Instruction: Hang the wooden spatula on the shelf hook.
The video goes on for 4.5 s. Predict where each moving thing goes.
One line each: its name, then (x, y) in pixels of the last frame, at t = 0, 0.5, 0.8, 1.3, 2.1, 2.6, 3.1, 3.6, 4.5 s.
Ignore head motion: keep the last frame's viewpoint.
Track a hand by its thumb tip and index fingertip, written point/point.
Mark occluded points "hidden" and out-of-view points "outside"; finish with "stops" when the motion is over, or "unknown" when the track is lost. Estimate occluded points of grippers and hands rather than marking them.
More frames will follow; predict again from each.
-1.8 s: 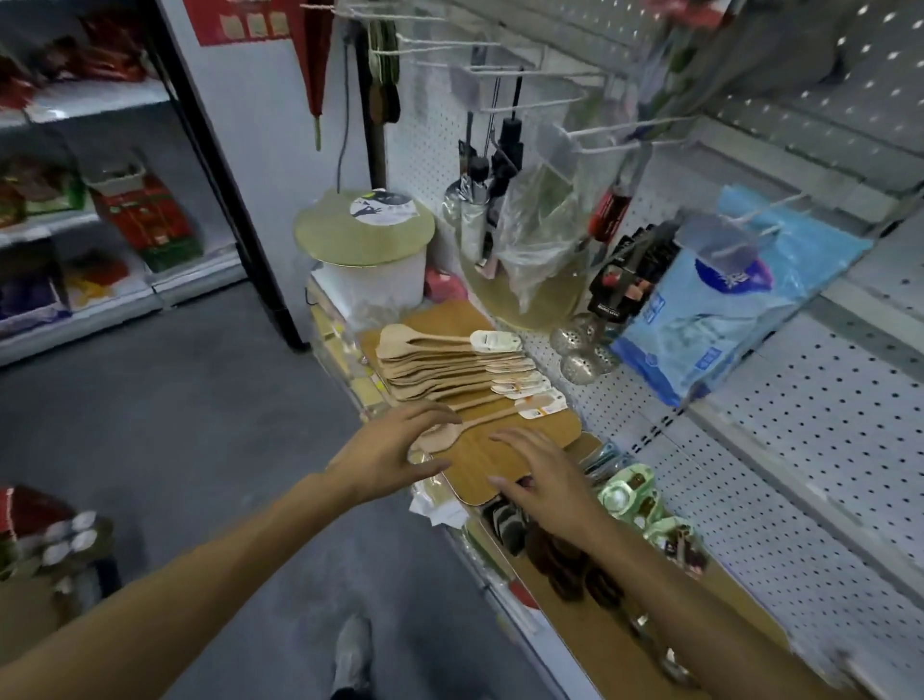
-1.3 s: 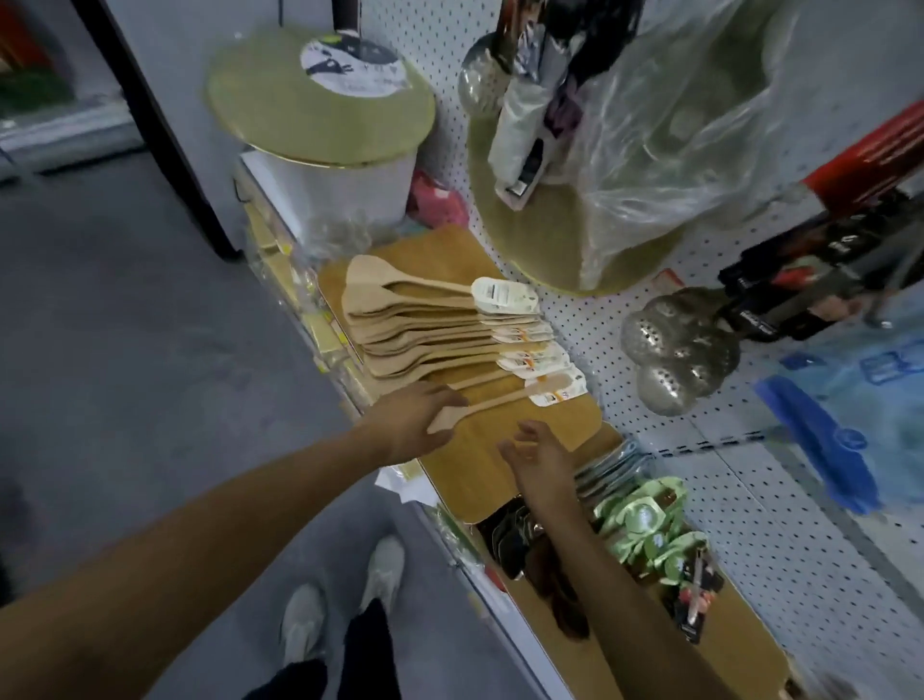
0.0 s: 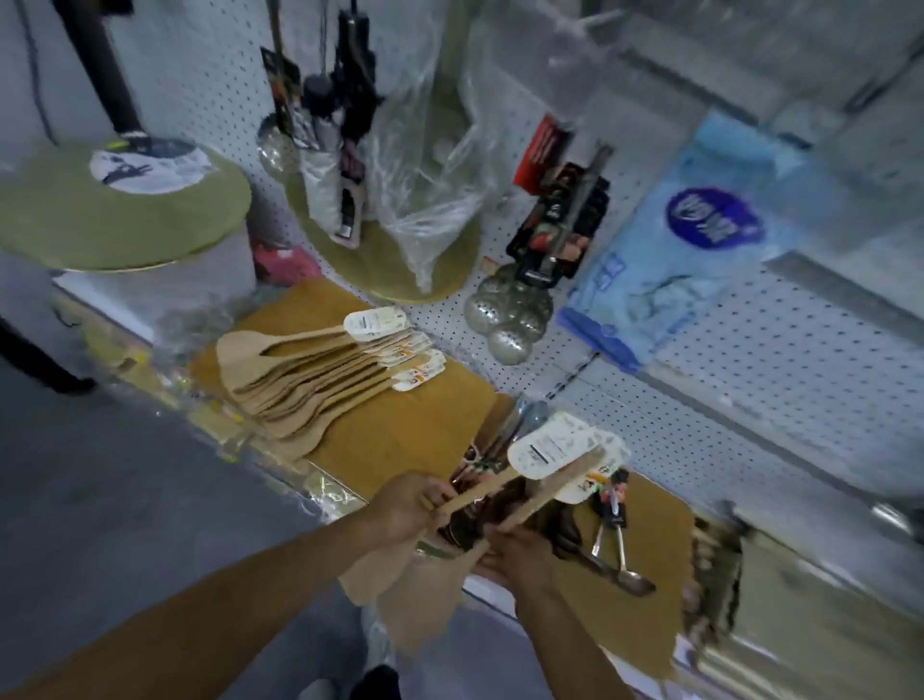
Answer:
wooden spatula with label: (513, 520) outside outside outside outside outside outside outside outside
wooden spatula with label: (469, 498) (736, 656) outside outside outside outside outside outside outside
left hand: (447, 524)/(458, 507) (686, 686)/(721, 681) outside outside outside outside outside outside outside
right hand: (483, 538)/(480, 542) outside outside outside outside outside outside outside outside

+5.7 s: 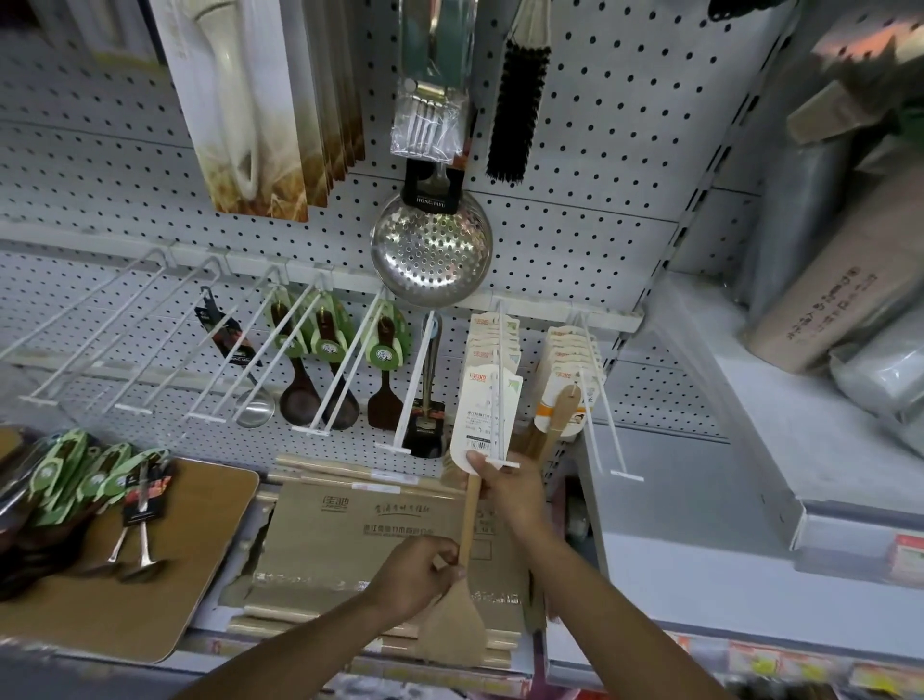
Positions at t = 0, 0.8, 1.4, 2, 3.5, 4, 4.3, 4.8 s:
wooden spatula with label: (471, 512) (468, 419) stops
left hand: (464, 570)/(455, 582) (382, 516)/(394, 488) outside outside outside outside outside outside
right hand: (471, 461)/(469, 457) (441, 497)/(443, 471) outside outside outside outside outside outside

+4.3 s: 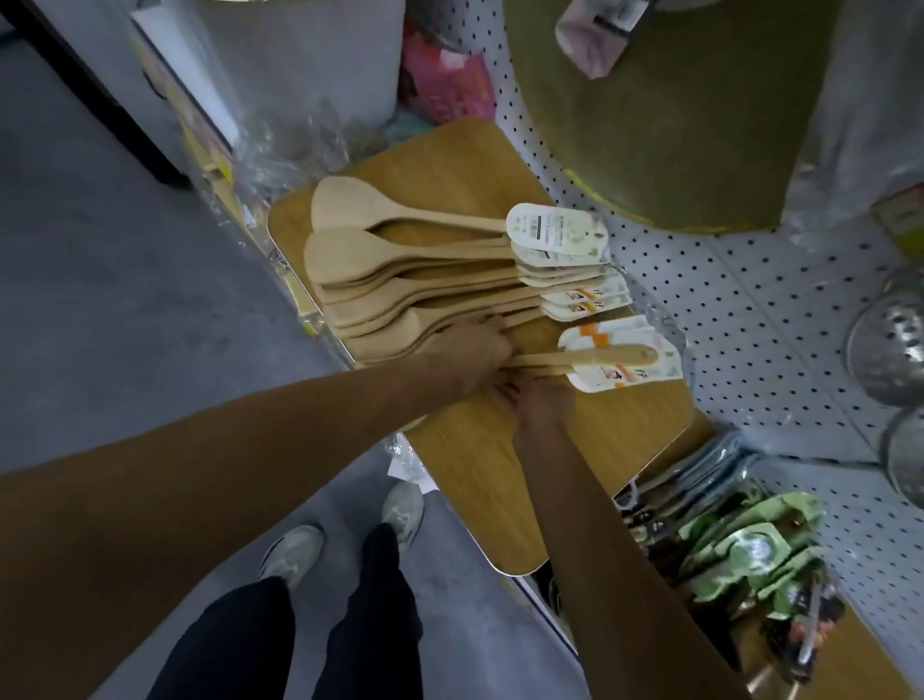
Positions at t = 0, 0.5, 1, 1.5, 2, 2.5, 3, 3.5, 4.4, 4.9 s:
wooden spatula with label: (531, 371) (660, 546) outside hidden hidden hidden hidden hidden outside hidden
wooden spatula with label: (520, 359) (643, 528) outside hidden hidden hidden hidden hidden hidden hidden
left hand: (501, 365)/(503, 352) (561, 512)/(614, 506) outside unknown
right hand: (519, 386)/(507, 376) (607, 543)/(620, 505) outside unknown

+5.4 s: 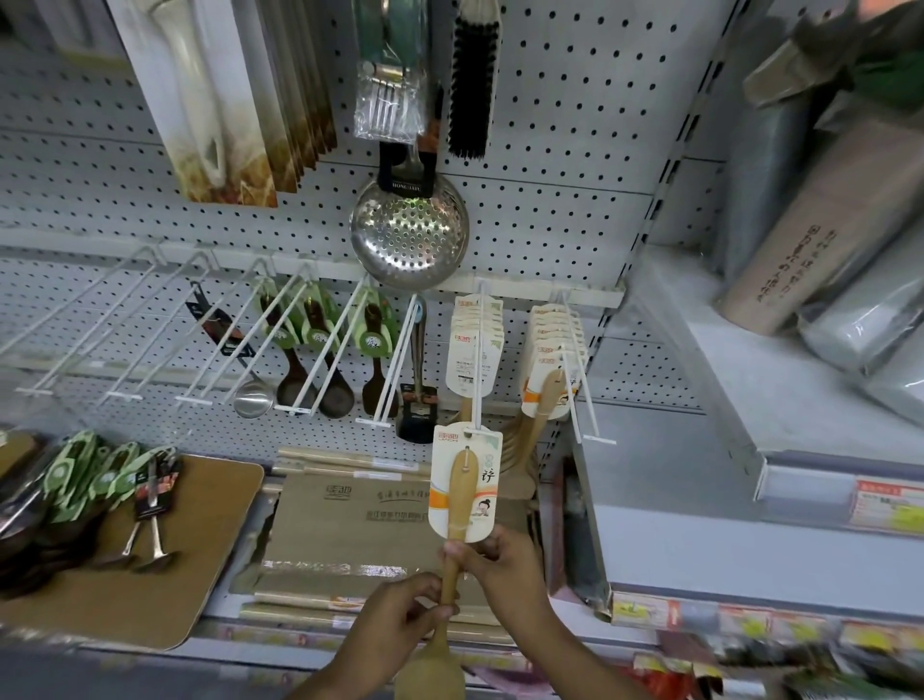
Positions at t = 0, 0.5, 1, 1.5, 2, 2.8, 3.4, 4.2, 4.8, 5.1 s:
wooden spatula with label: (452, 563) (453, 559) (463, 511) (470, 483) (465, 407) stops
left hand: (451, 608)/(456, 601) (445, 614)/(448, 609) (459, 558)/(457, 556) (464, 518)/(468, 514) (375, 504)/(384, 468) outside outside outside outside outside
right hand: (448, 547)/(448, 537) (448, 542)/(450, 533) (459, 481)/(462, 462) (469, 443)/(472, 429) (428, 489)/(426, 461) outside outside outside outside outside

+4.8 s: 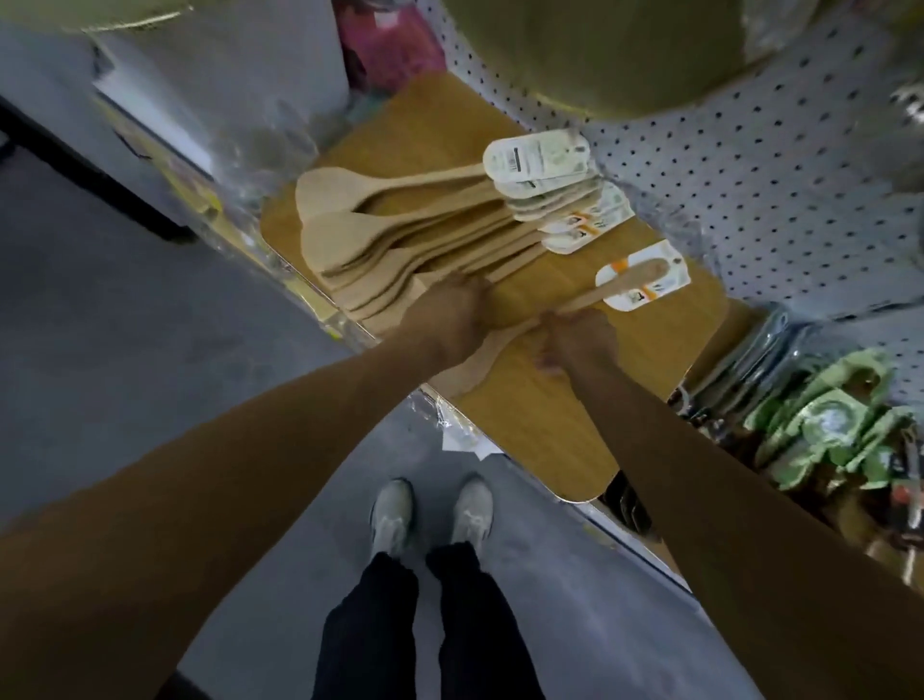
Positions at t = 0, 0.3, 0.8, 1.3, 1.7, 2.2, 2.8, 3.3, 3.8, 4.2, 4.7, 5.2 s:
wooden spatula with label: (556, 313) (552, 315) (646, 403) outside hidden hidden hidden hidden hidden hidden hidden hidden
wooden spatula with label: (494, 276) (499, 280) (562, 387) outside hidden hidden hidden hidden hidden hidden hidden hidden
left hand: (477, 328)/(485, 291) (471, 292)/(488, 272) (554, 400)/(540, 415) outside/(796, 697) unknown
right hand: (542, 306)/(545, 331) (533, 309)/(532, 330) (618, 408)/(615, 412) outside unknown

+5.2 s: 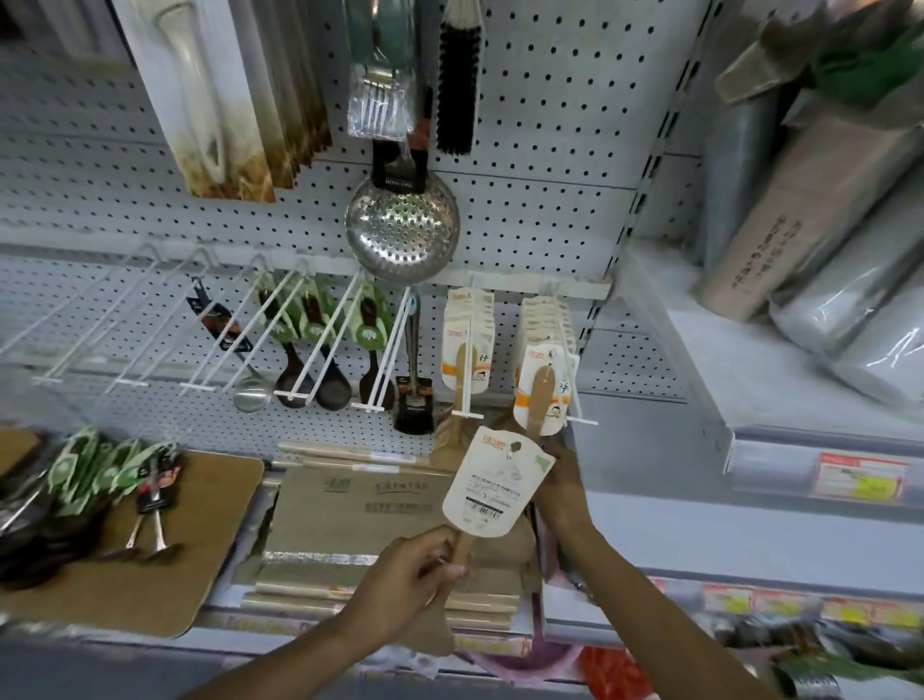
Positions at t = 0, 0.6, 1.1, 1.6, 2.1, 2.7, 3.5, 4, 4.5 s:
wooden spatula with label: (462, 546) (451, 551) (448, 547) (457, 490) (457, 455) (436, 411) hidden hidden hidden
left hand: (463, 565)/(465, 561) (458, 571)/(463, 555) (446, 598)/(453, 597) (454, 533)/(458, 532) (451, 491)/(457, 489) (274, 481)/(290, 453) outside outside outside
right hand: (520, 472)/(522, 460) (464, 503)/(458, 487) (460, 490)/(455, 474) (464, 427)/(462, 410) (465, 406)/(469, 395) (368, 476)/(353, 448) outside outside outside

